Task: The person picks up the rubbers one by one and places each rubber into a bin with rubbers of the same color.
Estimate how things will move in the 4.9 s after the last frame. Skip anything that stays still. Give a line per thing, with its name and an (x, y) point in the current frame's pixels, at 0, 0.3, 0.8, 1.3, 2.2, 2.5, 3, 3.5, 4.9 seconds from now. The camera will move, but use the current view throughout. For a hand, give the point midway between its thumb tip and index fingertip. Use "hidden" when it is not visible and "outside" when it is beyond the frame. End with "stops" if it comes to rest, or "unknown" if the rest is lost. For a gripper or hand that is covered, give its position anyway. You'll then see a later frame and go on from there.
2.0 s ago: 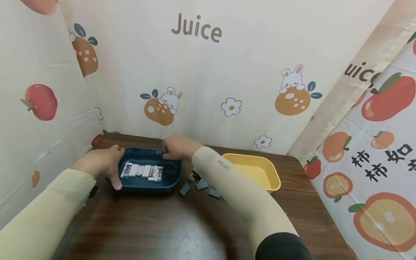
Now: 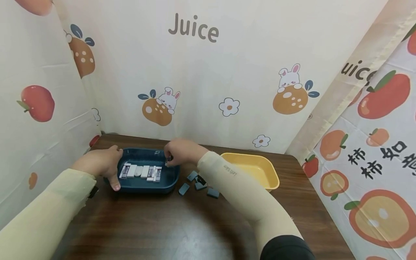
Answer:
right hand: (166, 163) (163, 172) (160, 176) (157, 170) (194, 156) (195, 157) (195, 157) (191, 154) (164, 173)

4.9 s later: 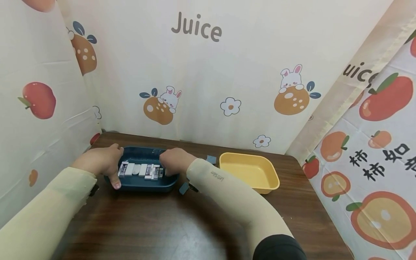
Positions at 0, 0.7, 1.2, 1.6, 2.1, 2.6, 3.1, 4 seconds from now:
right hand: (165, 172) (164, 170) (192, 159) (226, 161) (256, 170) (259, 171) stops

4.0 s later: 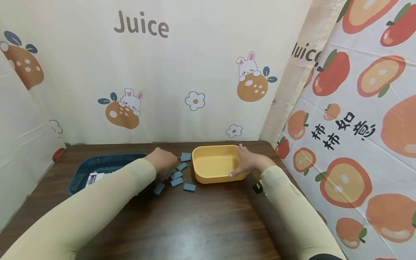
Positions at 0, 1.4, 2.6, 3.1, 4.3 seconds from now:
left hand: (163, 177) (168, 172) (198, 161) (197, 162) (179, 158)

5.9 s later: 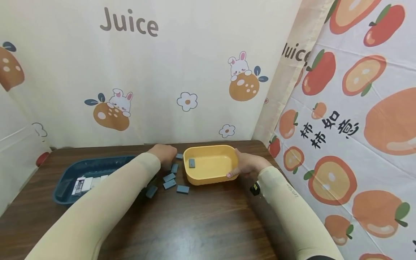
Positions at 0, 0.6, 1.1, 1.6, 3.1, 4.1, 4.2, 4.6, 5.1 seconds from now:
blue eraser: hidden (184, 147) (199, 157) (201, 164) (196, 163) stops
left hand: (167, 167) (180, 150) (197, 162) (198, 164) (179, 149) (178, 155) stops

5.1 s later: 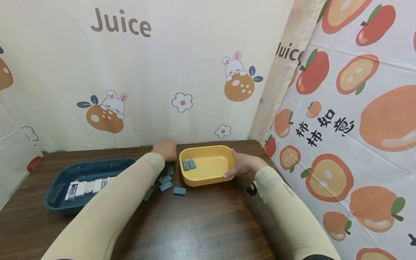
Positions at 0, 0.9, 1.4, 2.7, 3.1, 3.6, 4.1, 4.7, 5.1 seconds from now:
blue eraser: hidden (198, 156) (201, 164) (196, 163) stops
blue eraser: (170, 170) (170, 170) (170, 170) (170, 170) (171, 172) hidden hidden (195, 151) hidden
left hand: (172, 156) (197, 162) (200, 166) (169, 161) (171, 172) (170, 173) (169, 163) (194, 156) (203, 159)

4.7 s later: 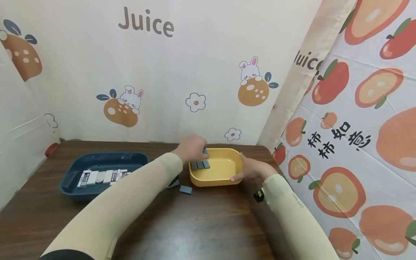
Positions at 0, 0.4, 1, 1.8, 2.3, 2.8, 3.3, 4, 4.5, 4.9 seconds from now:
blue eraser: (205, 152) hidden hidden (210, 164) stops
blue eraser: (172, 177) (172, 177) (172, 177) (172, 177) (172, 177) (171, 177) hidden hidden (198, 161) (200, 174)
left hand: (204, 156) (212, 161) (213, 163) (207, 161) (179, 158) (171, 179) (175, 181) (179, 162) (196, 165) (198, 172)

